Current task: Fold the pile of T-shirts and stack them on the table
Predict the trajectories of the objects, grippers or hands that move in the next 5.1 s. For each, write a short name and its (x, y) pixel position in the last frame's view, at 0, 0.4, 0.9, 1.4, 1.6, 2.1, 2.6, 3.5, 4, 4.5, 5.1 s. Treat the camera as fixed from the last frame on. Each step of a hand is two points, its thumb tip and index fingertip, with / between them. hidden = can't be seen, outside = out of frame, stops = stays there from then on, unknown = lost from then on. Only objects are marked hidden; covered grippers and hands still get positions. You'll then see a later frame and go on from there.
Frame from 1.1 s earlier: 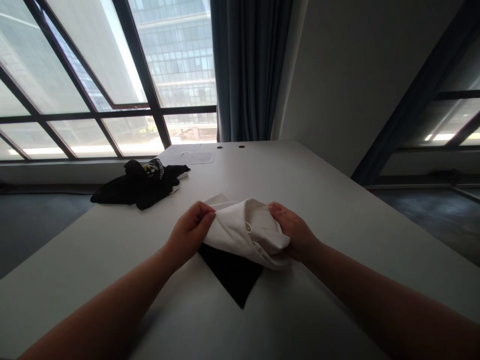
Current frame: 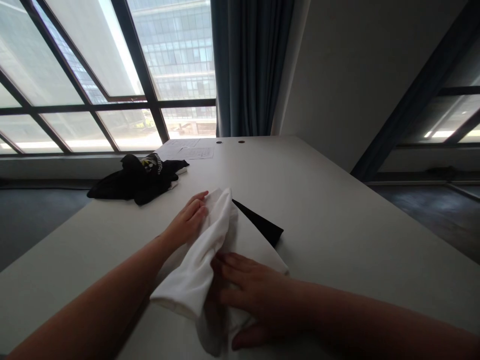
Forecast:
white collared shirt: (216, 265) (209, 261) (205, 257) (206, 257) (207, 259) (216, 261) (216, 256) (153, 162) (147, 171) stops
black T-shirt with pink lettering: (261, 224) (261, 224) hidden hidden hidden hidden hidden (218, 222) (222, 228) (218, 232) (217, 216)
left hand: (206, 207)/(206, 214) (183, 188)/(197, 208) (192, 238)/(193, 232) (181, 201)/(179, 208) (170, 198)/(171, 196) (213, 223)/(214, 228) (212, 214)/(215, 218) (162, 149)/(158, 147) (196, 201)/(202, 192) (231, 245)/(241, 225) (182, 205)/(191, 192)
right hand: (233, 343)/(208, 298) (238, 307)/(237, 303) (288, 190)/(294, 189) (254, 248)/(251, 246) (276, 259)/(267, 259) (278, 230)/(287, 233) (279, 220)/(259, 202) (254, 267)/(231, 253) (249, 248)/(236, 223) (251, 241)/(247, 246) (252, 234)/(249, 232)

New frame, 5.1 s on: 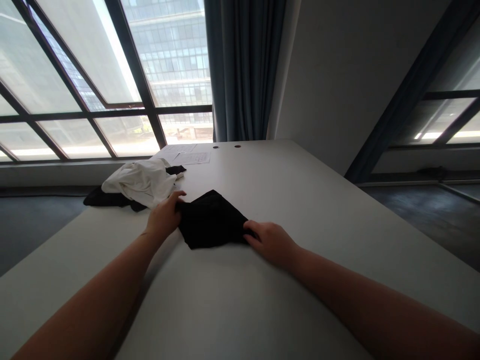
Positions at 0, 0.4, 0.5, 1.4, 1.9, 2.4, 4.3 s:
black T-shirt with pink lettering: (212, 221) (222, 204) (223, 206) (229, 213) (232, 230) (232, 231) hidden
left hand: (177, 211)/(186, 197) (150, 198)/(149, 195) (153, 200)/(148, 188) (187, 209)/(192, 205) (220, 239)/(203, 253) (220, 240)/(222, 223) unknown
right hand: (247, 238)/(244, 236) (294, 189)/(298, 198) (296, 190)/(299, 197) (261, 225)/(253, 218) (251, 234)/(248, 231) (255, 236)/(253, 238) (248, 242)/(233, 230)

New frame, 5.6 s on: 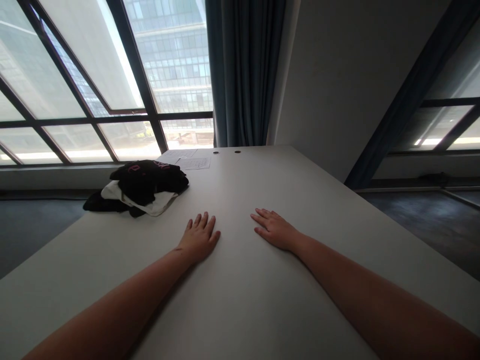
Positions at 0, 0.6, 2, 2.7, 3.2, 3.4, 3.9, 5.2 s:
left hand: (218, 233)/(213, 218) (228, 223)/(222, 210) (224, 229)/(224, 214) stops

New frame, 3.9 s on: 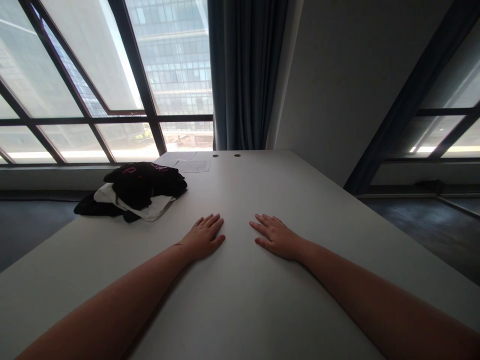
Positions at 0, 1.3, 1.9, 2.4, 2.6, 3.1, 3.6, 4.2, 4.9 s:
black T-shirt with pink lettering: (145, 183) (145, 183) (145, 183) (146, 180) (147, 180) (146, 180) (147, 185) (170, 192) (173, 194)
left hand: (224, 236)/(223, 220) (223, 233)/(222, 219) (214, 210)/(210, 201) (147, 190)/(139, 178) (148, 190)/(143, 180) (149, 191)/(140, 178) (172, 192)/(169, 180) (197, 197)/(196, 187) (189, 199)/(186, 188)

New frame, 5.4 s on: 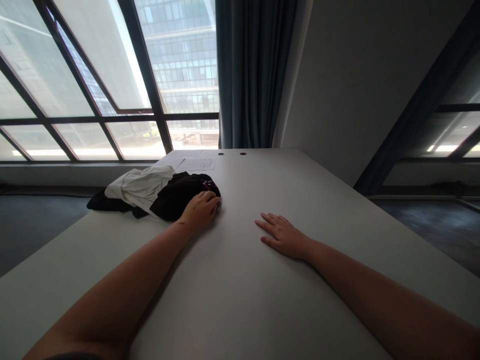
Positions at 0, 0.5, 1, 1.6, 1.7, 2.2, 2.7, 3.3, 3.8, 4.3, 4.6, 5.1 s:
black T-shirt with pink lettering: (186, 195) (193, 195) (219, 198) (228, 204) (227, 204) (239, 236) (236, 254) (230, 251) stops
left hand: (214, 204)/(220, 199) (188, 190)/(186, 183) (236, 218)/(247, 211) (214, 208)/(214, 196) (215, 211)/(216, 200) (256, 249)/(264, 251) (231, 216)/(233, 205) (203, 195)/(198, 202) (216, 212)/(220, 205) (209, 201)/(207, 189) (204, 203)/(200, 192) (202, 203)/(195, 205)
right hand: (261, 239)/(255, 222) (261, 239)/(255, 223) (271, 216)/(265, 204) (260, 240)/(250, 226) (262, 233)/(252, 221) (270, 229)/(257, 223) (273, 222)/(270, 223) (274, 219)/(283, 228) (265, 239)/(257, 228) (264, 240)/(258, 229) (265, 237)/(264, 230) (266, 224)/(270, 219)

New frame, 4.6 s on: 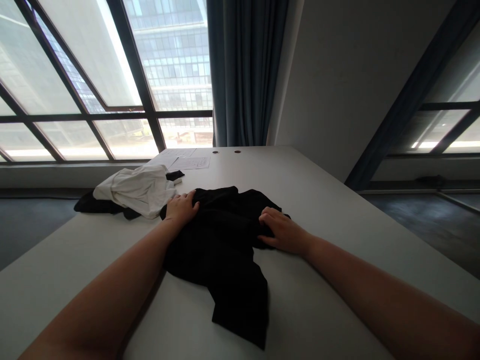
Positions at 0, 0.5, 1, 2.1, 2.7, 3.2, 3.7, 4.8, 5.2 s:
black T-shirt with pink lettering: (224, 250) (225, 250) (225, 248) (231, 261) (237, 262) (236, 264) (234, 257) (233, 254) (230, 244)
left hand: (198, 202)/(194, 191) (196, 202)/(189, 204) unknown
right hand: (260, 234)/(259, 227) (261, 222)/(265, 216) (260, 216)/(243, 216) (258, 240)/(267, 233) (264, 226)/(256, 228) (258, 245)/(253, 227) (281, 205)/(283, 206) (269, 221)/(273, 221) (286, 211)/(294, 214)

